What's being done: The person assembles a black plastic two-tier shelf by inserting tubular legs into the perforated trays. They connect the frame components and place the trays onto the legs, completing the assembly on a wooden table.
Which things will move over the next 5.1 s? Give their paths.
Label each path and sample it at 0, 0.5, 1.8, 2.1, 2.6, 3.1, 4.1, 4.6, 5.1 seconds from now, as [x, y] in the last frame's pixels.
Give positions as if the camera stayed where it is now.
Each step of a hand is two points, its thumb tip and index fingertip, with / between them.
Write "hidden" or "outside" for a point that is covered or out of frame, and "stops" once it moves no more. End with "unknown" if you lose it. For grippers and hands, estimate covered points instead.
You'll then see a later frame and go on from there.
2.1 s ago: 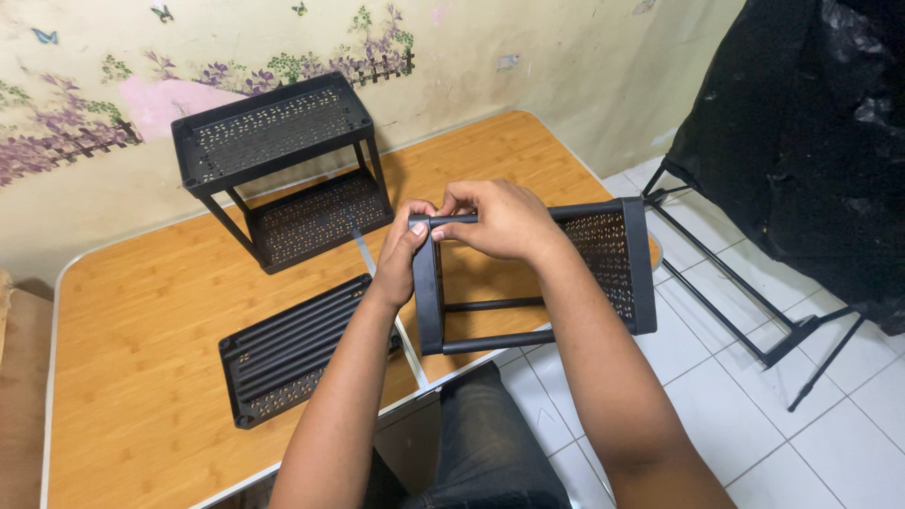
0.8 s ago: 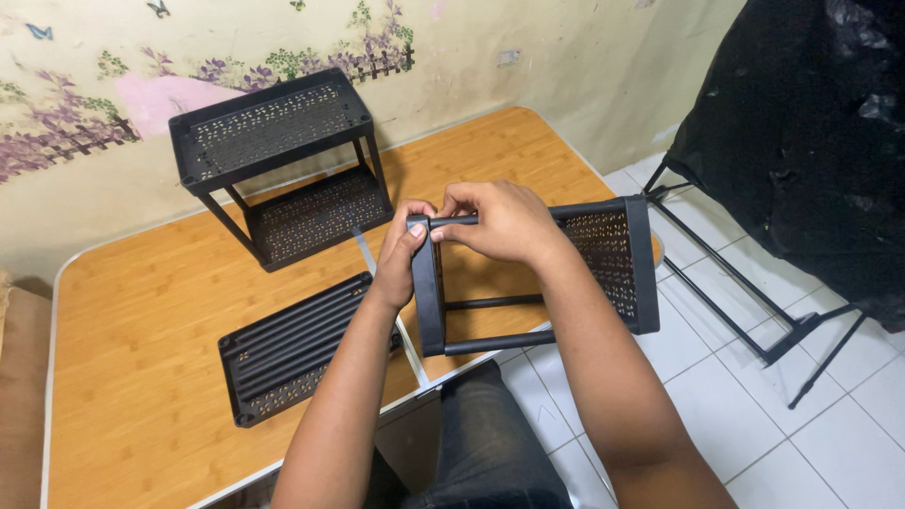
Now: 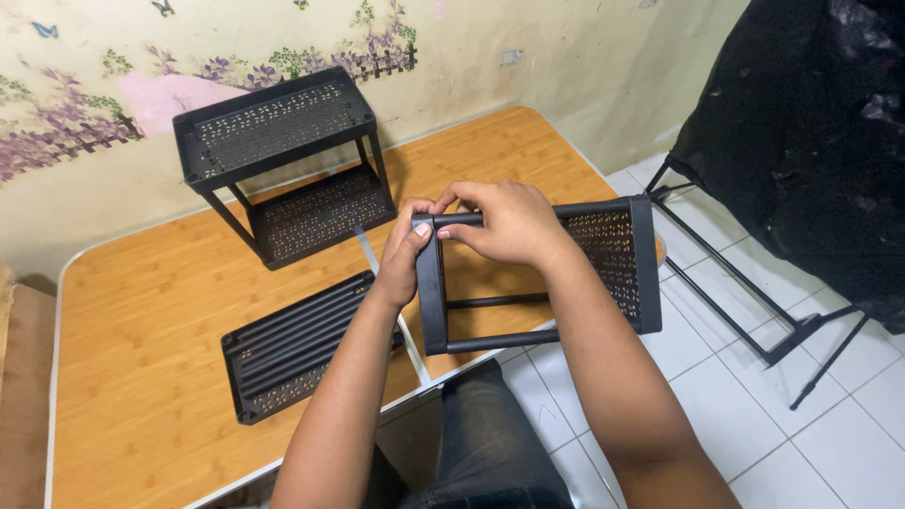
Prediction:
black plastic two-tier shelf frame: [534, 274] [537, 287] [519, 259] [518, 258] [508, 264] [507, 263] [515, 255] [511, 238] [513, 244]
left hand: [425, 230]/[437, 212] [431, 245]/[439, 223] [462, 348]/[457, 317] [461, 349]/[456, 315] [440, 271]/[401, 237] [444, 276]/[431, 256] [446, 287]/[434, 275] [440, 307]/[428, 298] [416, 291]/[408, 267]
right hand: [440, 238]/[443, 208] [444, 249]/[445, 225] [469, 348]/[471, 331] [464, 353]/[466, 326] [547, 258]/[584, 200] [568, 253]/[583, 226] [588, 275]/[617, 243] [570, 295]/[610, 270] [548, 297]/[631, 270]

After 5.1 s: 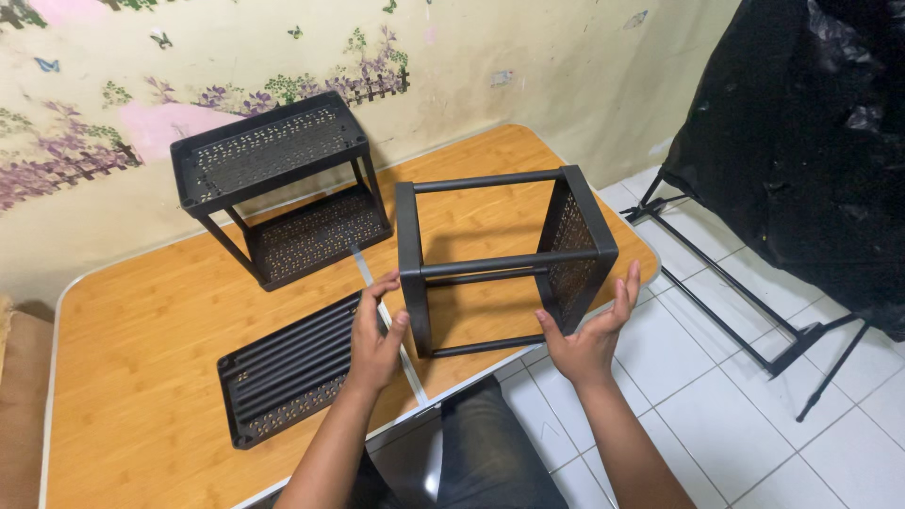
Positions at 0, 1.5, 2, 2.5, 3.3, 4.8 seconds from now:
left hand: [407, 310]/[399, 286] [411, 259]/[420, 248] stops
right hand: [538, 311]/[616, 282] [422, 286]/[447, 271] [424, 279]/[432, 266] stops

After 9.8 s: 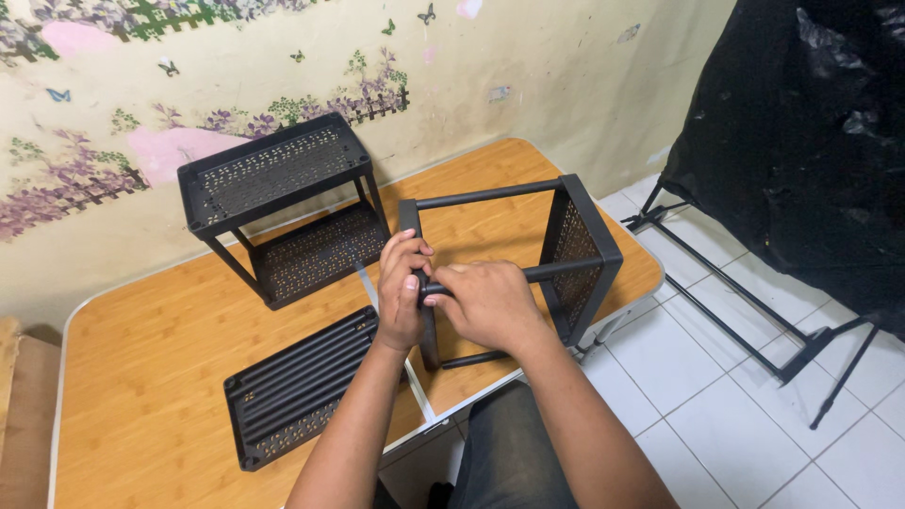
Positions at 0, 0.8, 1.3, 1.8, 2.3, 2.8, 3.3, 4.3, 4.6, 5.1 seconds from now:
black plastic two-tier shelf frame: [505, 269] [503, 270] [509, 280] [506, 290] [504, 289] [505, 286] [506, 288] [497, 275] [495, 277] [493, 287]
left hand: [413, 275]/[427, 271] [413, 278]/[418, 232] [417, 283]/[424, 245] [411, 308]/[421, 267] [413, 313]/[420, 272] [420, 253]/[397, 213] [430, 213]/[423, 188] [424, 227]/[423, 209] [421, 248]/[425, 217] [424, 310]/[430, 281]
right hand: [429, 302]/[440, 283] [426, 305]/[446, 289] [548, 195]/[573, 152] [580, 222]/[576, 194] [581, 223]/[575, 197] [582, 229]/[578, 196] [578, 225]/[576, 197] [579, 218]/[573, 201] [579, 227]/[572, 203] [577, 284]/[568, 264]

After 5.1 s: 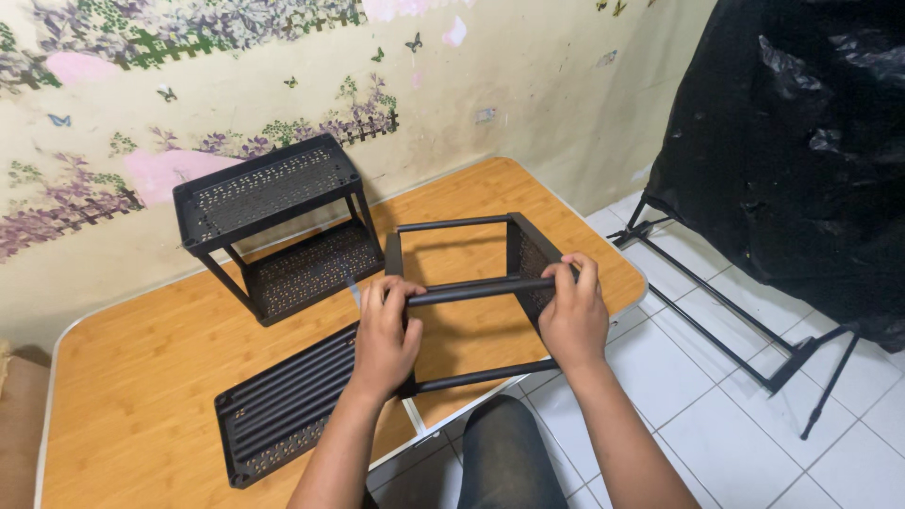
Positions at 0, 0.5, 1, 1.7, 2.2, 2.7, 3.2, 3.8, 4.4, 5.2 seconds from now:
left hand: [411, 319]/[416, 291] [420, 370]/[425, 347] [425, 377]/[430, 356] [430, 387]/[421, 366] [427, 388]/[421, 367] [425, 380]/[416, 348] [429, 380]/[424, 347] stops
right hand: [558, 293]/[549, 274] [554, 342]/[548, 330] [514, 355]/[520, 330] [426, 382]/[430, 340] [428, 381]/[433, 364] stops

